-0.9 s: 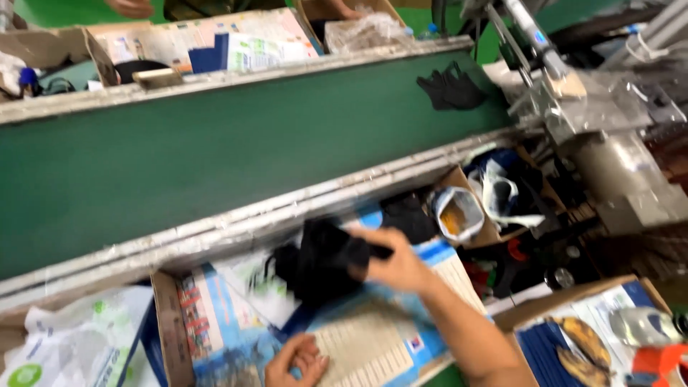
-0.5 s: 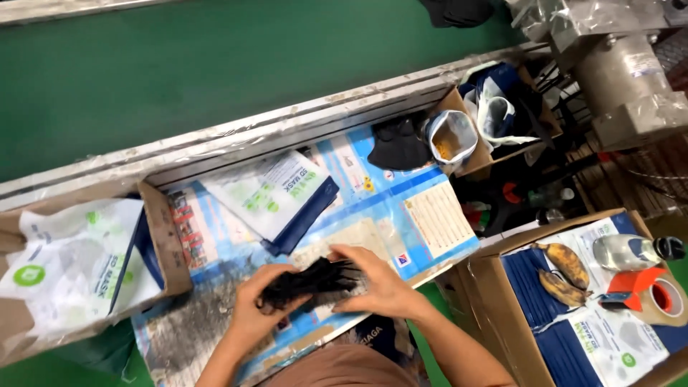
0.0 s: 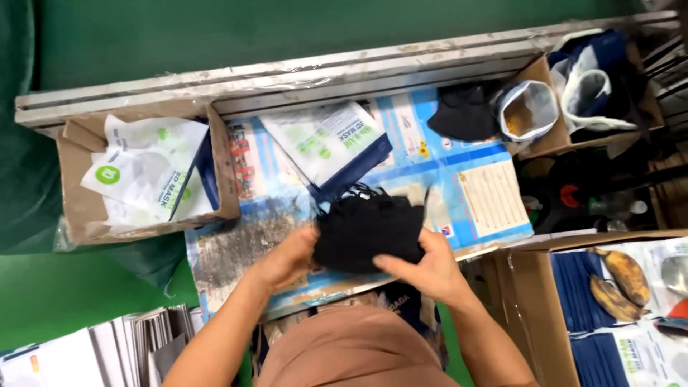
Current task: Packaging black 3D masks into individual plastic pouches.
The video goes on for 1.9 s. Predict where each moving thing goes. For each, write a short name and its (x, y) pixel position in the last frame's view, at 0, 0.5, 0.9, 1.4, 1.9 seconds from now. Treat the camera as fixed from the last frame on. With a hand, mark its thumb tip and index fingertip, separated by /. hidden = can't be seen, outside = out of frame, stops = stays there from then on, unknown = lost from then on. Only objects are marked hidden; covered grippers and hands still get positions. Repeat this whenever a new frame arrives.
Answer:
stack of black masks: (369, 233) (361, 266) (377, 243) (415, 183) (397, 195)
white and navy plastic mask pouch: (328, 145) (328, 145) (328, 145) (327, 140) (344, 139)
left hand: (303, 229)/(341, 230) (356, 263)/(361, 232) (346, 228)/(361, 204) (354, 180)/(353, 177) (353, 172)/(351, 170)
right hand: (383, 266)/(382, 227) (367, 250)/(367, 227) (376, 246)/(370, 213) (395, 193)/(389, 187) (381, 208)/(381, 194)

